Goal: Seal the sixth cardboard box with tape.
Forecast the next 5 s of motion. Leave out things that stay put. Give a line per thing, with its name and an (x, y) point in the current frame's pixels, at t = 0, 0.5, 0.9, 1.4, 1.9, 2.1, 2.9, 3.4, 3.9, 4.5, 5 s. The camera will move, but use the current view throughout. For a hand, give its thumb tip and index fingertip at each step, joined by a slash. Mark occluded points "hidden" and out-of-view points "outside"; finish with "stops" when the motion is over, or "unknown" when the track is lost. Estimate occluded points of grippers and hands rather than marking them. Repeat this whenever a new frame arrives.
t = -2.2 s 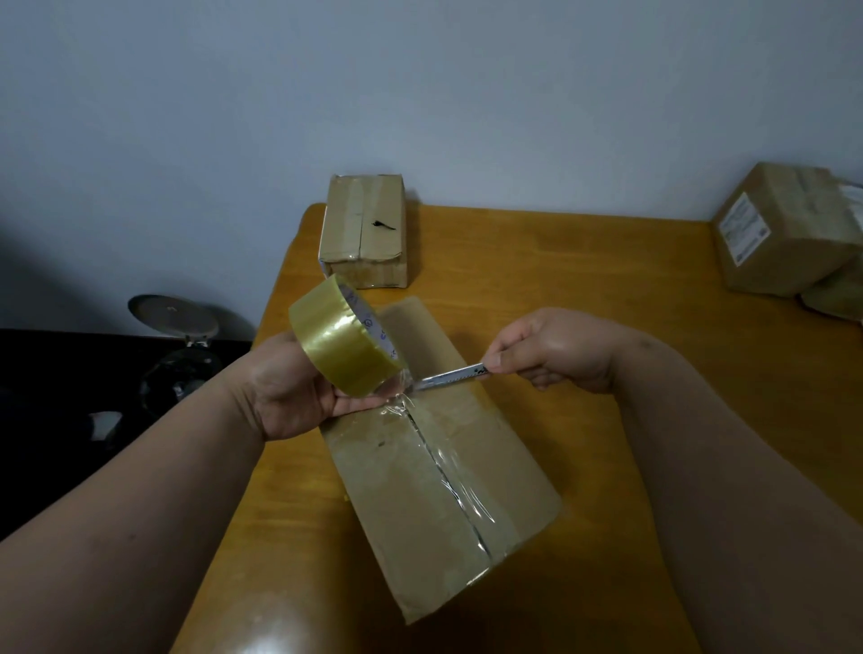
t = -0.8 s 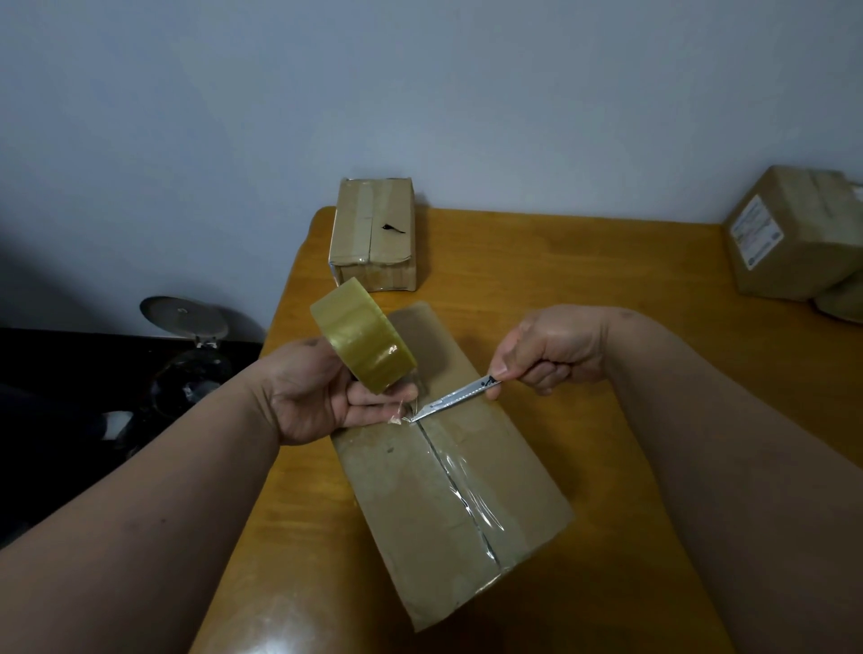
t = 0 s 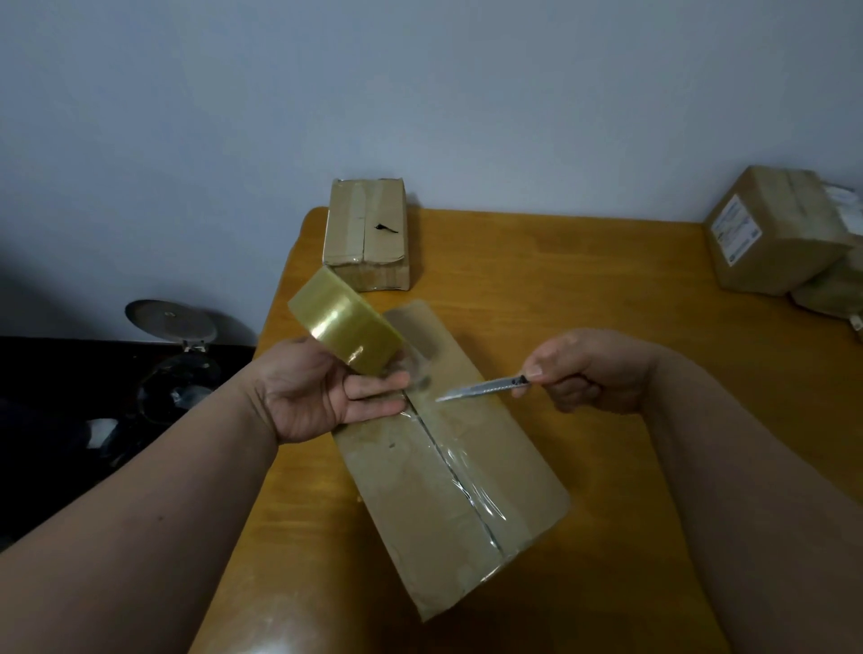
roll of clear yellowish tape: (347, 321) (308, 337) (273, 356) (264, 367) (190, 383) (133, 393) (280, 533) (289, 528) stops
slim metal utility knife: (496, 386) (505, 342) (453, 336) (485, 366) (401, 376) (364, 377) (462, 369) (614, 370) (541, 428) stops
large cardboard box with shipping label: (444, 460) (444, 460) (435, 450) (448, 446) (448, 446) (448, 446) (448, 446) (448, 446) (449, 450) (431, 368) (418, 360)
left hand: (371, 330)/(405, 347) (338, 327)/(379, 339) (313, 345)/(352, 358) (311, 354)/(347, 365) (268, 363)/(317, 372) (214, 368)/(272, 368) (276, 533)/(292, 483) (247, 432)/(259, 406) (368, 379)/(336, 325) (402, 409)/(406, 341) (401, 413)/(384, 331)
right hand: (522, 386)/(514, 396) (477, 379)/(492, 355) (401, 405)/(461, 338) (462, 378)/(479, 346) (324, 410)/(328, 424) (281, 414)/(287, 426) (385, 374)/(358, 383) (589, 402)/(608, 376) (572, 461)/(556, 463) (379, 395)/(393, 341) (452, 357)/(477, 315)

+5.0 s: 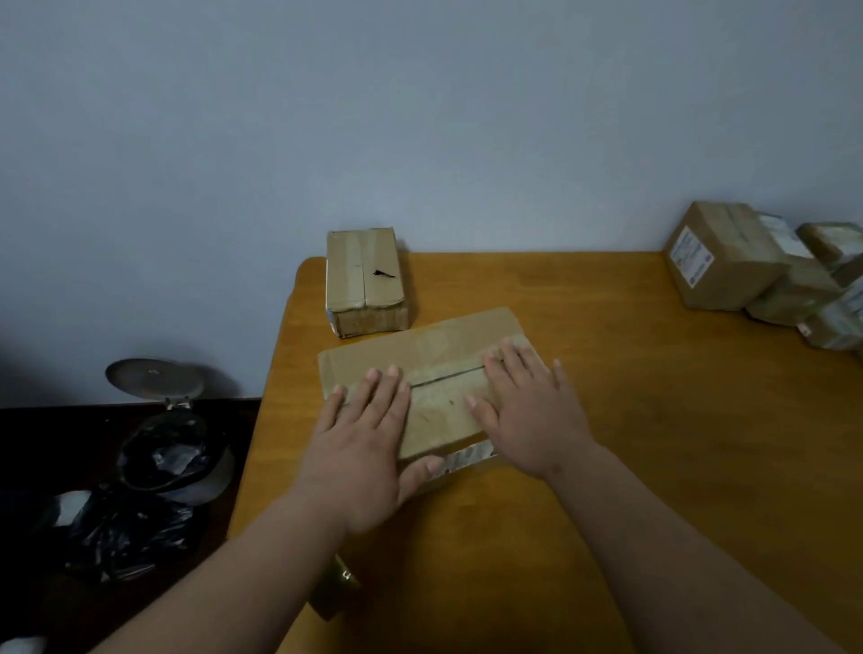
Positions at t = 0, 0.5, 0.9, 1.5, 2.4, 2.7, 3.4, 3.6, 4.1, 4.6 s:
large cardboard box with shipping label: (434, 395) (428, 395) (426, 398) (431, 399) (447, 409) (450, 432) (449, 434) (450, 432) (438, 443) (504, 384)
left hand: (436, 445)/(406, 370) (412, 404)/(390, 350) (414, 403)/(405, 353) (361, 389)/(330, 384) (315, 342)/(351, 357) (357, 373)/(350, 389) (384, 416)/(352, 361) (372, 404)/(348, 397) (365, 405)/(362, 434) (414, 311)/(436, 323)
right hand: (471, 389)/(486, 348) (449, 377)/(455, 339) (455, 370)/(449, 342) (468, 364)/(522, 316) (562, 332)/(517, 354) (546, 358)/(528, 406) (527, 415)/(545, 373) (548, 385)/(540, 390) (550, 433)/(543, 409) (701, 404)/(663, 414)

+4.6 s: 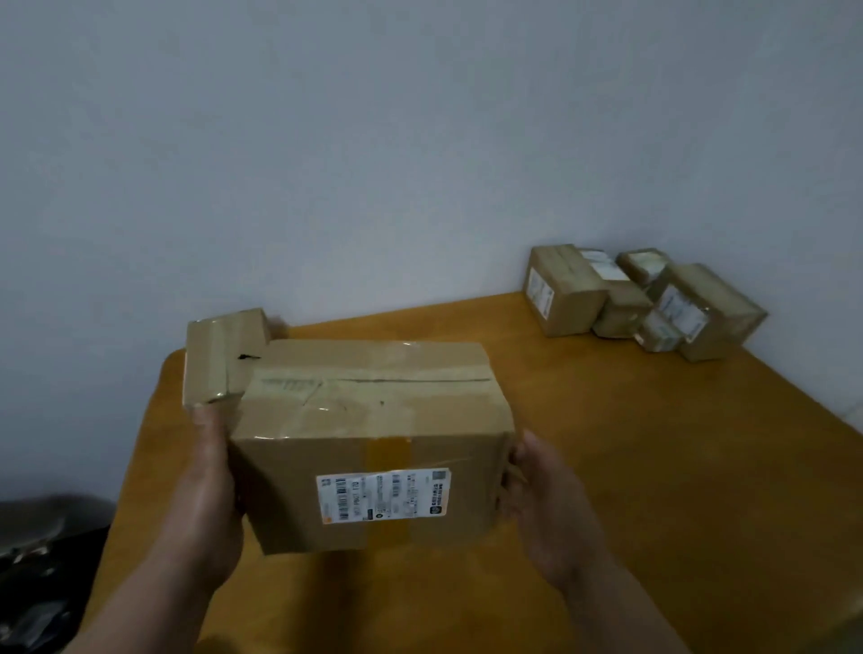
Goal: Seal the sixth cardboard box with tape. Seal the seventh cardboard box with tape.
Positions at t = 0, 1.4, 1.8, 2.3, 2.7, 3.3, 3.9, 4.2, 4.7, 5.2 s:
large cardboard box with shipping label: (374, 446) (526, 295) stops
small cardboard box with torn top: (225, 357) (225, 357) (225, 357) (232, 364) (268, 410) (348, 510) (335, 516) (335, 515) (334, 514) (340, 519)
left hand: (216, 403)/(265, 405) (522, 292)/(496, 281) (337, 364)/(312, 359) (203, 387)/(175, 381) (229, 426)/(221, 417) (271, 542)/(253, 495) (293, 586)/(312, 521) (303, 588)/(311, 530) (303, 589)/(301, 529) (270, 547)/(269, 493)
right hand: (512, 434)/(481, 451) (535, 325)/(535, 326) (414, 398)/(412, 394) (254, 385)/(282, 361) (280, 421)/(301, 403) (352, 604)/(350, 560) (336, 613)/(319, 530) (343, 607)/(320, 530) (337, 579)/(336, 517) (344, 597)/(335, 543)

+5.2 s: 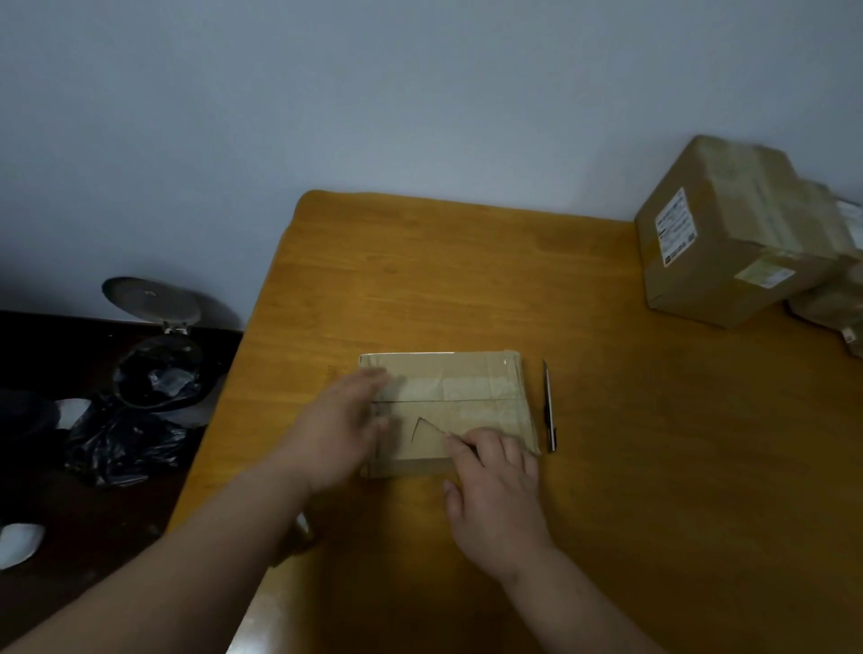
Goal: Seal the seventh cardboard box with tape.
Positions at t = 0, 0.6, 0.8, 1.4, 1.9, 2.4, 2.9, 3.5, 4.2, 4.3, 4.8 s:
roll of clear yellowish tape: (295, 538) (224, 535) (215, 543) (231, 543) (230, 543) (311, 558) (395, 578) (476, 554) (550, 515) (551, 499) (557, 443)
left hand: (385, 414)/(391, 363) (245, 470)/(255, 490) (254, 486)/(265, 505) (268, 484)/(281, 501) (287, 481)/(300, 498) (302, 467)/(303, 475) (334, 466)/(337, 476) (373, 449)/(379, 460) (335, 417)/(347, 420) (334, 417)/(347, 420) (356, 412)/(351, 399)
right hand: (441, 485)/(441, 433) (267, 501)/(278, 479) (260, 519)/(262, 512) (281, 536)/(276, 529) (269, 549)/(263, 546) (345, 544)/(345, 553) (413, 530)/(412, 546) (485, 498)/(482, 497) (519, 453)/(539, 476) (519, 442)/(540, 463) (546, 404)/(545, 395)

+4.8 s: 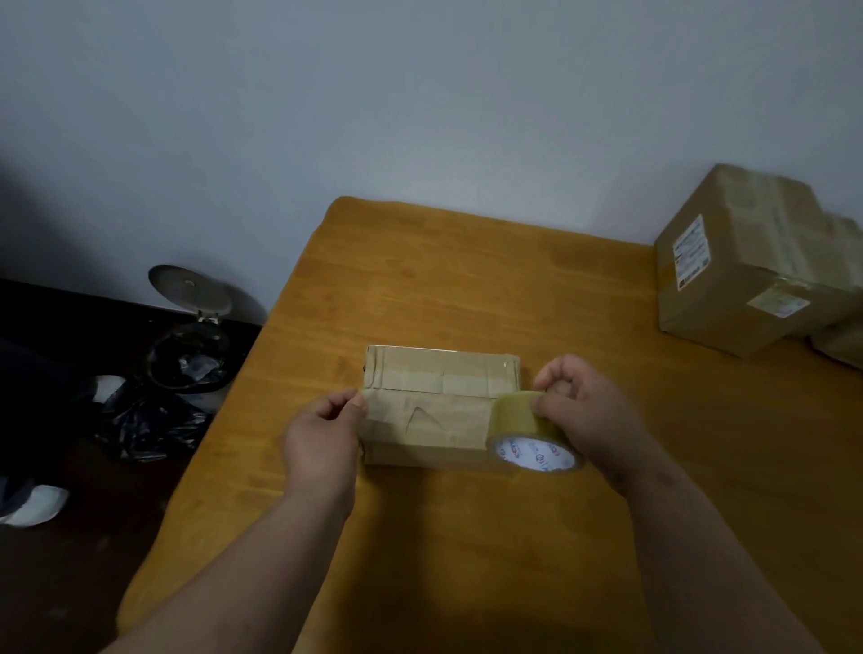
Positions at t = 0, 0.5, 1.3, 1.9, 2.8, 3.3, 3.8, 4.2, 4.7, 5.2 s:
roll of clear yellowish tape: (534, 432) (526, 422) (486, 530) (510, 507) (510, 507) (510, 507) (499, 501) (495, 499) stops
slim metal utility knife: (545, 409) (545, 409) (545, 409) (545, 409) (583, 460) (558, 518) (526, 513) (512, 499) (486, 481) (524, 514)
left hand: (356, 394)/(353, 381) (361, 390)/(362, 389) (439, 378)/(449, 383) (491, 390)/(499, 397) (467, 375)/(473, 382) (459, 388)/(466, 395) (495, 413)/(504, 421) (485, 417)/(490, 421) (423, 392)/(424, 404) (391, 396)/(396, 408)
right hand: (534, 402)/(533, 393) (518, 400)/(523, 393) (505, 573)/(496, 558) (544, 435)/(549, 449) (597, 489)/(581, 467) (561, 525)/(560, 550) (534, 518)/(521, 514) (522, 503)/(519, 507) (499, 481)/(503, 496) (513, 490)/(506, 497)

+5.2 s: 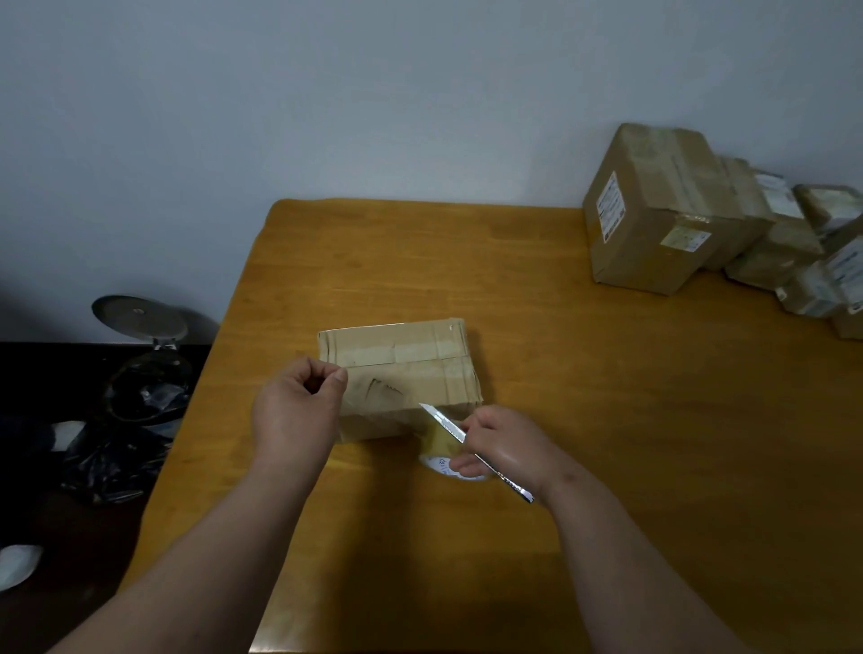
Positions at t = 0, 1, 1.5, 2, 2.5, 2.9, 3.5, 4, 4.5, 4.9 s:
roll of clear yellowish tape: (453, 449) (452, 449) (456, 435) (442, 441) (437, 443) (443, 443) (441, 442) (443, 442) (450, 443) (450, 443)
slim metal utility knife: (476, 452) (473, 464) (493, 476) (485, 460) (468, 463) (466, 453) (455, 450) (464, 451) (461, 435) (507, 414)
left hand: (339, 367)/(345, 376) (353, 366)/(358, 378) (348, 359)/(354, 368) (337, 362)/(343, 370) (336, 363)/(341, 368) (326, 367)/(332, 373) (326, 366)/(331, 373) (330, 366)/(335, 375) (306, 354)/(311, 362) (311, 353)/(317, 360)
right hand: (467, 436)/(461, 443) (454, 443)/(451, 448) (458, 445)/(465, 450) (453, 429)/(466, 439) (429, 434)/(449, 438) (442, 429)/(452, 435) (441, 436)/(455, 434) (449, 417)/(440, 436) (446, 409)/(449, 426) (497, 394)/(503, 408)

